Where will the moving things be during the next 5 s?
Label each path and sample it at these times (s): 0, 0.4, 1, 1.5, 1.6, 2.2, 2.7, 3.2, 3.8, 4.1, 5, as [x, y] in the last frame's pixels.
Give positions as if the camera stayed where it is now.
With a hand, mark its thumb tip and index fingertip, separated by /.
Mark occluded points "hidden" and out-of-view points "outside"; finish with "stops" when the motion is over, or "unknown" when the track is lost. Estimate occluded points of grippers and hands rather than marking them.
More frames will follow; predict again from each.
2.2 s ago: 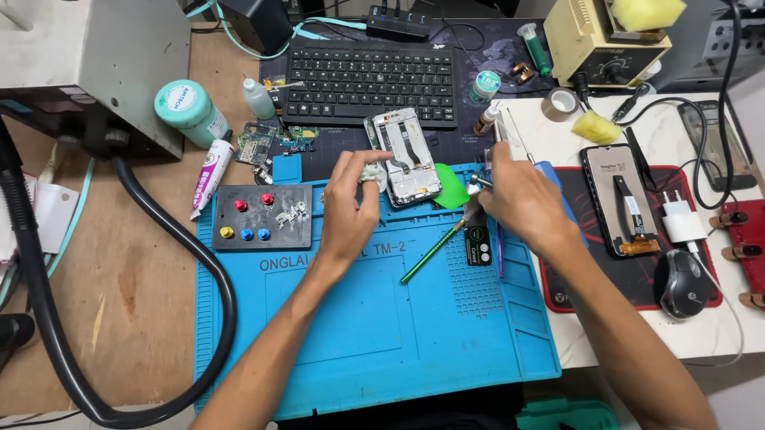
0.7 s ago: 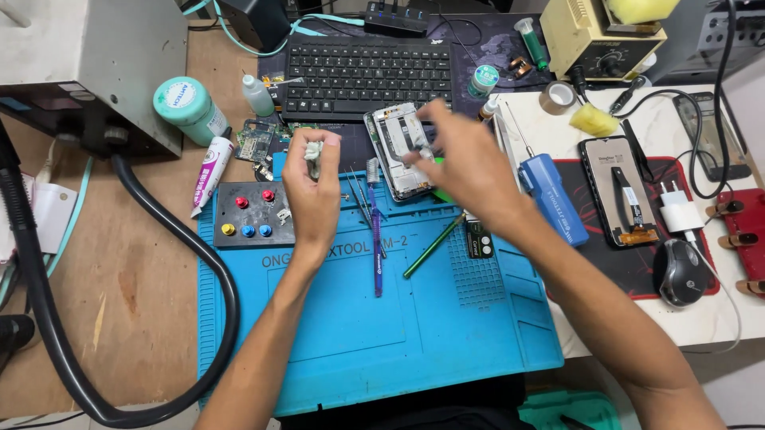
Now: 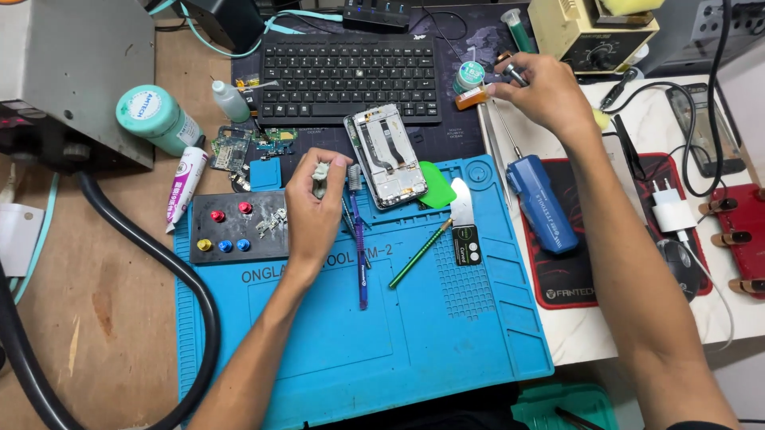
opened phone frame: [386, 154] [386, 154] [386, 154] [386, 155] [386, 155] [404, 146] [469, 154] [496, 145] [491, 141] [494, 141] [505, 131]
small amber needle bottle: [473, 98] [466, 97] [451, 67] stops
black and silver screwdriver: [515, 74] [512, 71] [457, 43] [427, 137] [423, 143] [447, 132] [516, 141] [527, 137] [535, 134] [535, 133] [530, 106]
crumpled white tissue: hidden hidden hidden hidden hidden [359, 169] [426, 161] [460, 151] [455, 144] [459, 145] [467, 139]
crumpled greenish tissue: [320, 174] [331, 176] [334, 181] [338, 182] [340, 183] hidden hidden hidden hidden hidden hidden
left hand: [339, 158]/[349, 168] [351, 163]/[359, 169] [357, 167]/[359, 165] [358, 175]/[353, 147] [361, 176]/[358, 149] [385, 167]/[381, 138] [447, 163]/[444, 138] [482, 156]/[475, 135] [478, 149]/[474, 125] [483, 150]/[479, 127] [487, 140]/[484, 119]
right hand: [485, 90]/[495, 72] [489, 88]/[491, 89] [488, 51]/[467, 42] [420, 148]/[412, 136] [411, 155]/[404, 140] [431, 143]/[423, 136] [499, 154]/[494, 156] [525, 144]/[518, 146] [530, 146]/[530, 138] [533, 142]/[530, 137] [526, 116]/[528, 112]

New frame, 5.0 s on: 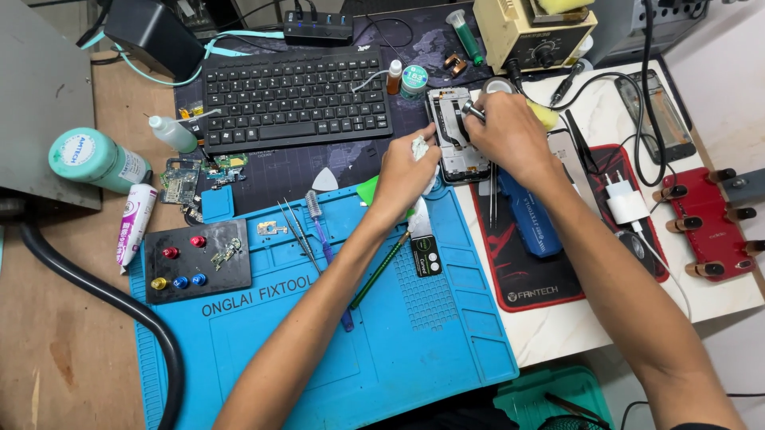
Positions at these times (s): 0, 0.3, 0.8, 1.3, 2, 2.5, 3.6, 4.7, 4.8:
black and silver screwdriver: [475, 112] [465, 106] [387, 150] [372, 156] [361, 158] hidden [367, 162] stops
purple toothbrush and metal tweezers: [325, 248] [325, 248] [325, 248] [325, 248] [325, 248] [325, 248] [323, 267] [397, 224] [395, 219]
crumpled white tissue: [420, 148] [414, 148] [320, 181] [301, 167] [291, 156] stops
dark board holder with colored knobs: [197, 262] [197, 262] [197, 262] [197, 262] [197, 262] [197, 262] [196, 263] [276, 242] [290, 235]
small green circuit board: [227, 252] [227, 252] [227, 252] [227, 252] [227, 252] [227, 252] [227, 252] [305, 233] [319, 227]
left hand: [436, 149]/[434, 126] [426, 152]/[432, 126] [339, 171]/[355, 163] [280, 148]/[302, 140] [299, 181]/[290, 140] [228, 249]/[223, 202] [214, 303]/[201, 227] [295, 282]/[281, 211] [309, 272]/[297, 203]
right hand: [474, 121]/[477, 115] [473, 114]/[469, 88] [403, 151]/[363, 134] [378, 164]/[373, 151] [371, 168]/[364, 151] [309, 184]/[298, 174] [309, 251]/[303, 239] [381, 212]/[366, 206] [385, 211]/[368, 205]

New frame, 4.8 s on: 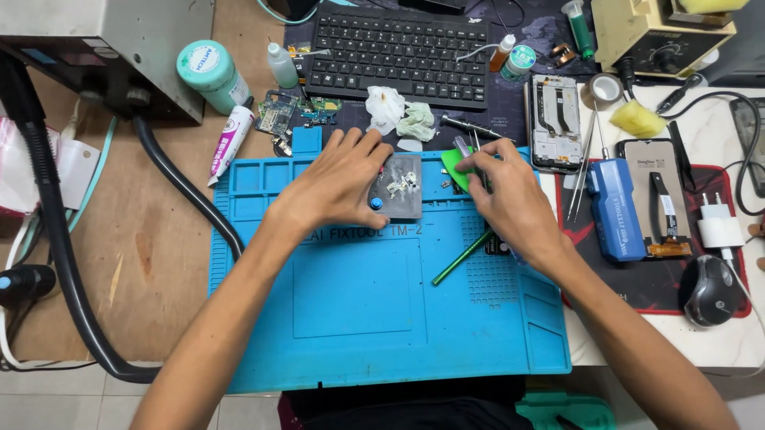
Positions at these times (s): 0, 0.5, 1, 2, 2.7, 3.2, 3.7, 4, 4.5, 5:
purple toothbrush and metal tweezers: [482, 191] [487, 177] [491, 170] [499, 204] stops
small green circuit board: [402, 184] [409, 182] [409, 181] [402, 178] [398, 211] [395, 174] [390, 157] [386, 147] [381, 146] [403, 138]
left hand: [383, 225]/[385, 157] [392, 222]/[393, 154] [369, 163]/[374, 126] [376, 153]/[391, 143] [370, 150]/[383, 143] [385, 156]/[394, 142] [389, 162]/[391, 136] [363, 143]/[384, 143] [377, 165]/[374, 137] [364, 147]/[368, 134]
right hand: [474, 181]/[457, 172] [478, 176]/[465, 161] [471, 166]/[462, 151] [418, 193]/[422, 189] [405, 219]/[404, 190] [409, 182]/[411, 178] [402, 163]/[403, 160] [400, 146]/[397, 140] [389, 164]/[384, 131] [411, 164]/[408, 127]

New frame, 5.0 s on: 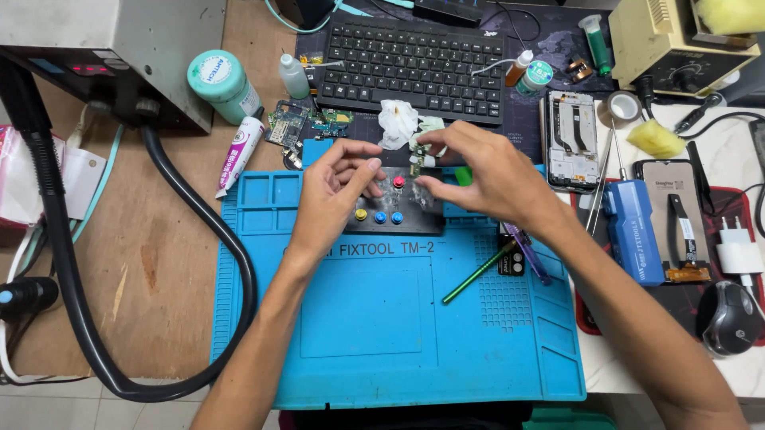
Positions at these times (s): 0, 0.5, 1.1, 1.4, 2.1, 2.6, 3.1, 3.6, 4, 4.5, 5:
crumpled greenish tissue: [429, 128] [429, 128] [441, 131] [435, 154] [456, 147] [458, 156] [453, 172] [421, 163] [408, 154] [392, 143] [382, 154]
small green circuit board: [420, 156] [434, 207] [319, 188] stops
left hand: [378, 163]/[382, 149] [383, 166]/[391, 162] [381, 163]/[390, 163] [399, 174]/[405, 165] [421, 208]/[415, 207] [442, 227]/[438, 223] [337, 169]/[336, 165] [343, 152]/[340, 151] [304, 101]/[266, 59] [302, 89]/[245, 29] [303, 83]/[270, 44]
right hand: [426, 182]/[423, 143] [434, 225]/[432, 188] [451, 143]/[460, 140] [445, 154]/[441, 133] [454, 152]/[450, 126] [454, 157]/[452, 145] [442, 136]/[429, 154] [413, 162]/[411, 192] [369, 150]/[385, 193] [391, 168]/[381, 151] [376, 167]/[376, 152]

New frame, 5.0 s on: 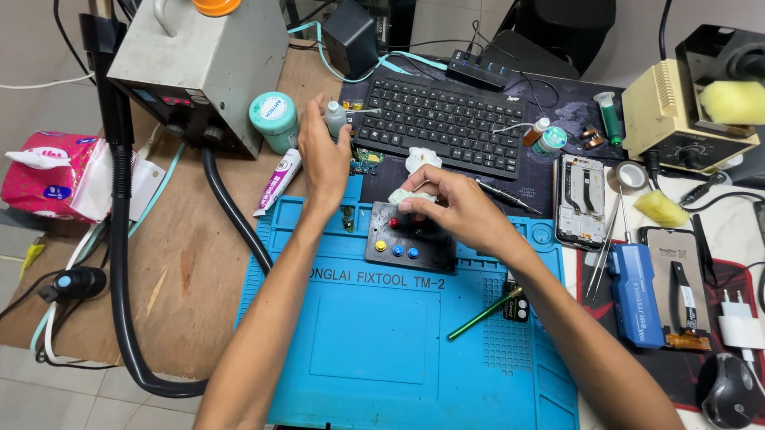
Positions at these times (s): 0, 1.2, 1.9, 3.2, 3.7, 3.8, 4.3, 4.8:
crumpled greenish tissue: [410, 197] [467, 192] [451, 202] [451, 186] [469, 201] [467, 202] [445, 219] [438, 219]
clear plastic needle bottle: [336, 121] [397, 165] [422, 181] [404, 180] [390, 175] stops
left hand: [345, 126]/[323, 93] [409, 168]/[397, 147] [426, 185]/[432, 148] [414, 193]/[412, 163] [397, 183]/[390, 158] [397, 185]/[389, 159] [417, 200]/[422, 193] [430, 224]/[425, 216]
right hand: [402, 207]/[403, 194] [470, 188]/[458, 175] [456, 211]/[447, 189] [453, 191]/[441, 164] [466, 204]/[455, 182] [471, 202]/[457, 185] [458, 225]/[447, 212] [453, 232]/[445, 228]

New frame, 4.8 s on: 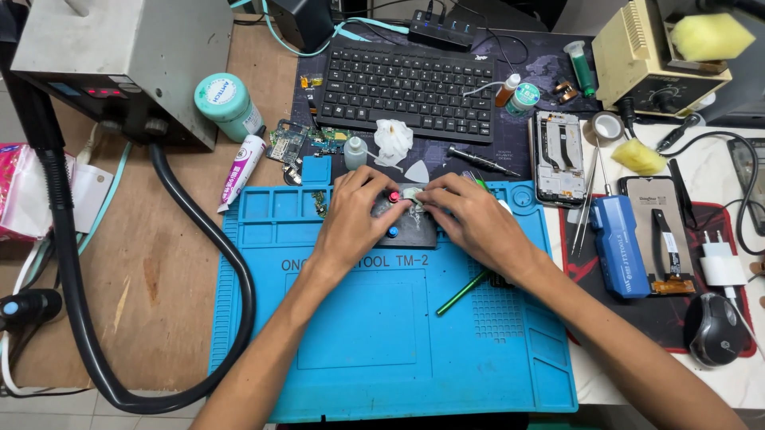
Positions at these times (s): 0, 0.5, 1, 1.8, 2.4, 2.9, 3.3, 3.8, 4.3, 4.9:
crumpled greenish tissue: [411, 195] [412, 194] [411, 193] [407, 199] [394, 216] [383, 189] [413, 213] [404, 203] [421, 192] [428, 192]
left hand: [404, 201]/[398, 193] [391, 188]/[394, 190] [391, 186]/[390, 186] [378, 170]/[377, 173] [374, 169]/[372, 173] [375, 171]/[375, 173] [375, 171]/[376, 172] [378, 172]/[380, 173] [420, 195]/[421, 190] [422, 202]/[429, 196]
right hand: [429, 207]/[420, 203] [429, 203]/[419, 199] [428, 200]/[420, 198] [424, 208]/[416, 211] [414, 223]/[407, 225] [396, 194]/[394, 199] [428, 223]/[424, 229] [418, 215]/[414, 221] [425, 194]/[413, 187] [427, 199]/[423, 199]

